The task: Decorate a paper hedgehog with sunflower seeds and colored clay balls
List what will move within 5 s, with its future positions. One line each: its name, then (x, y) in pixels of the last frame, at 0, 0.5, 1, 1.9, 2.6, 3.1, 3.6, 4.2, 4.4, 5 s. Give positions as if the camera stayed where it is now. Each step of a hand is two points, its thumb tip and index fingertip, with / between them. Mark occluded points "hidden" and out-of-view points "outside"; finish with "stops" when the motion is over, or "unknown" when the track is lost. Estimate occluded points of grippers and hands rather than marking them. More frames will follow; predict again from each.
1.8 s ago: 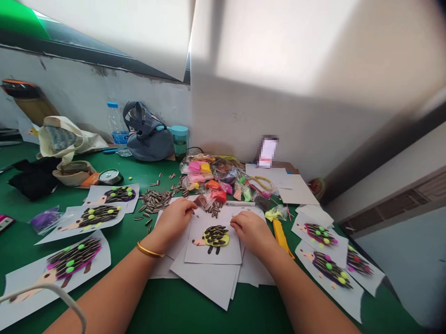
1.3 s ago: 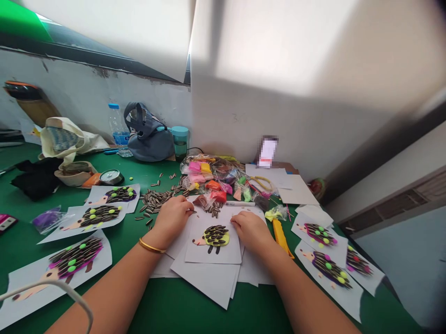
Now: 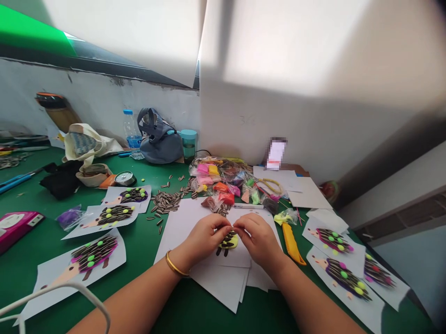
striped sunflower seed: (232, 228) (230, 228) (235, 229) (234, 240) (232, 240) hidden hidden hidden hidden hidden
striped sunflower seed: hidden hidden hidden hidden hidden hidden (241, 218) (244, 234) (244, 236) (239, 237)
left hand: (231, 228)/(231, 232) (229, 225)/(228, 232) (220, 221)/(224, 222) (212, 224)/(218, 226) stops
right hand: (236, 228)/(234, 231) (235, 229)/(232, 230) (240, 228)/(238, 231) (240, 239)/(237, 244) (238, 238)/(239, 238) (239, 220)/(228, 220) (248, 219)/(244, 221) (252, 236)/(246, 236) (251, 236)/(246, 238) (245, 239)/(242, 240)

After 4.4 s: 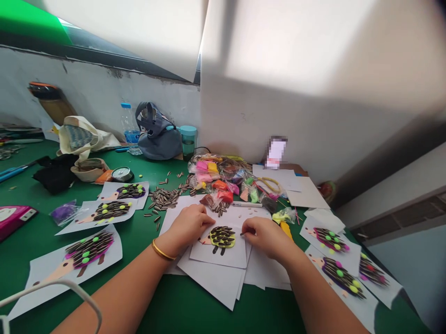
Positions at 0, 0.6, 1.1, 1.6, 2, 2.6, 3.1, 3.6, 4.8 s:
striped sunflower seed: (242, 234) (237, 235) (234, 235) (232, 235) (232, 235) hidden hidden hidden hidden
striped sunflower seed: hidden hidden hidden hidden hidden hidden (231, 217) (229, 220) (225, 225)
left hand: (211, 223)/(215, 224) (213, 223)/(215, 224) (212, 223)/(215, 224) (213, 223)/(215, 225) (212, 223)/(215, 224) (211, 222)/(215, 224) (210, 221)/(215, 225) (229, 224)/(226, 225) (222, 229)/(218, 234)
right hand: (249, 235)/(244, 236) (243, 237)/(240, 238) (242, 238)/(236, 240) (240, 238)/(235, 241) (240, 239)/(235, 241) (243, 219)/(231, 212) (234, 218)/(234, 218) (234, 219)/(231, 217) (228, 230)/(225, 233)

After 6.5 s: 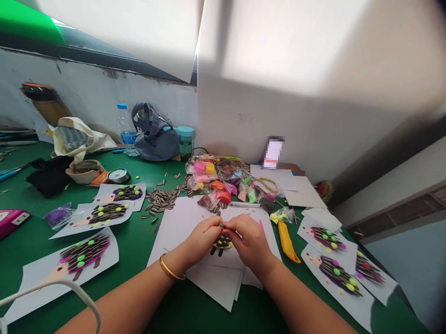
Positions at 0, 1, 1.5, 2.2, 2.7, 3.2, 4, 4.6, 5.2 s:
striped sunflower seed: hidden hidden hidden hidden (208, 210) (224, 222) (230, 229) (236, 230) (233, 245)
left hand: (221, 230)/(219, 234) (223, 228)/(222, 237) (223, 222)/(220, 226) (211, 215)/(212, 216) (205, 212)/(207, 210) (223, 223)/(221, 231) (226, 231)/(228, 228) (204, 224)/(216, 226) (204, 225)/(215, 225)
right hand: (226, 229)/(223, 230) (227, 226)/(224, 231) (228, 223)/(222, 224) (237, 220)/(232, 220) (238, 215)/(233, 214) (230, 224)/(224, 221) (233, 232)/(232, 234) (242, 230)/(241, 234) (239, 244)/(240, 249)

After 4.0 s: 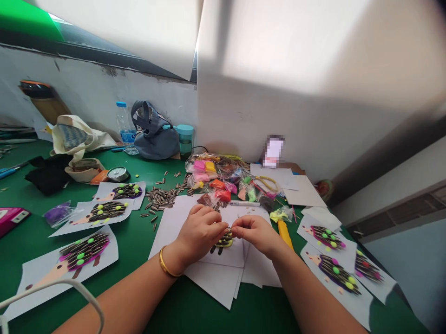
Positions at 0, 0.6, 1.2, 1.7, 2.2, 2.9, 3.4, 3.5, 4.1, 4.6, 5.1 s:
striped sunflower seed: (230, 227) (235, 229) (232, 243) (231, 242) (230, 241) hidden hidden hidden hidden hidden hidden
striped sunflower seed: hidden hidden hidden hidden hidden (197, 211) (225, 223) (228, 225) (236, 228) (232, 232) (231, 232)
left hand: (225, 230)/(228, 227) (203, 223)/(216, 224) (203, 224)/(214, 224) (203, 223)/(215, 224) (204, 223)/(215, 224) (196, 212)/(198, 211) (222, 221)/(223, 211) (225, 223)/(225, 213) (207, 216)/(212, 215) (208, 221)/(212, 224) (208, 220)/(213, 223)
right hand: (232, 230)/(232, 233) (242, 229)/(240, 232) (238, 243)/(239, 248) (237, 242)/(237, 247) (235, 241)/(236, 246) (244, 218)/(240, 222) (231, 226)/(227, 224) (231, 225)/(229, 225) (242, 227)/(240, 230) (237, 232)/(235, 234) (235, 233)/(231, 234)

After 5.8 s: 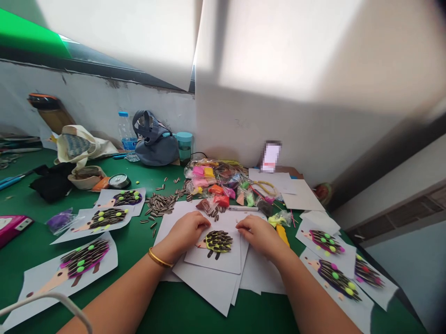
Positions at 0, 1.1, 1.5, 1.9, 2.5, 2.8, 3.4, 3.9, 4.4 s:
small plastic bag of yellow clay: (279, 220) (279, 220) (279, 220) (279, 220) (279, 220) (279, 220) (274, 220) (234, 209) (228, 214)
left hand: (206, 225)/(211, 227) (200, 214)/(199, 216) (197, 213)/(200, 214) (199, 215)/(204, 216) (224, 205)/(225, 208) (202, 227)/(200, 225) (201, 228)/(201, 226) (223, 202)/(228, 206) (222, 211)/(220, 213)
right hand: (240, 230)/(235, 230) (247, 220)/(242, 218) (242, 221)/(236, 220) (253, 213)/(248, 214) (244, 221)/(239, 221) (240, 225)/(237, 226) (275, 222)/(273, 219) (242, 220)/(230, 214) (234, 226)/(230, 218)

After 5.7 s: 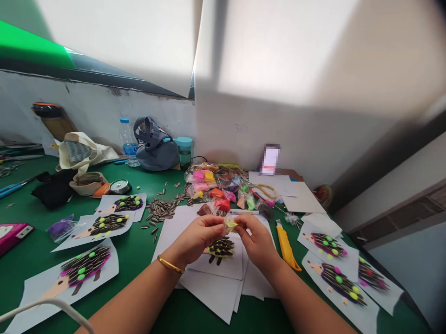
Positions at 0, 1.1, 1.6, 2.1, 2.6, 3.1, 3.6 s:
left hand: (227, 227)/(228, 224) (228, 229)/(233, 224) (224, 223)/(226, 214) (225, 221)/(225, 218) (229, 225)/(221, 228) (225, 222)/(220, 224) (225, 226)/(219, 228)
right hand: (237, 226)/(233, 224) (234, 228)/(233, 229) (237, 226)/(235, 219) (236, 228)/(234, 225) (226, 237)/(232, 236) (236, 229)/(241, 224) (232, 239)/(234, 226)

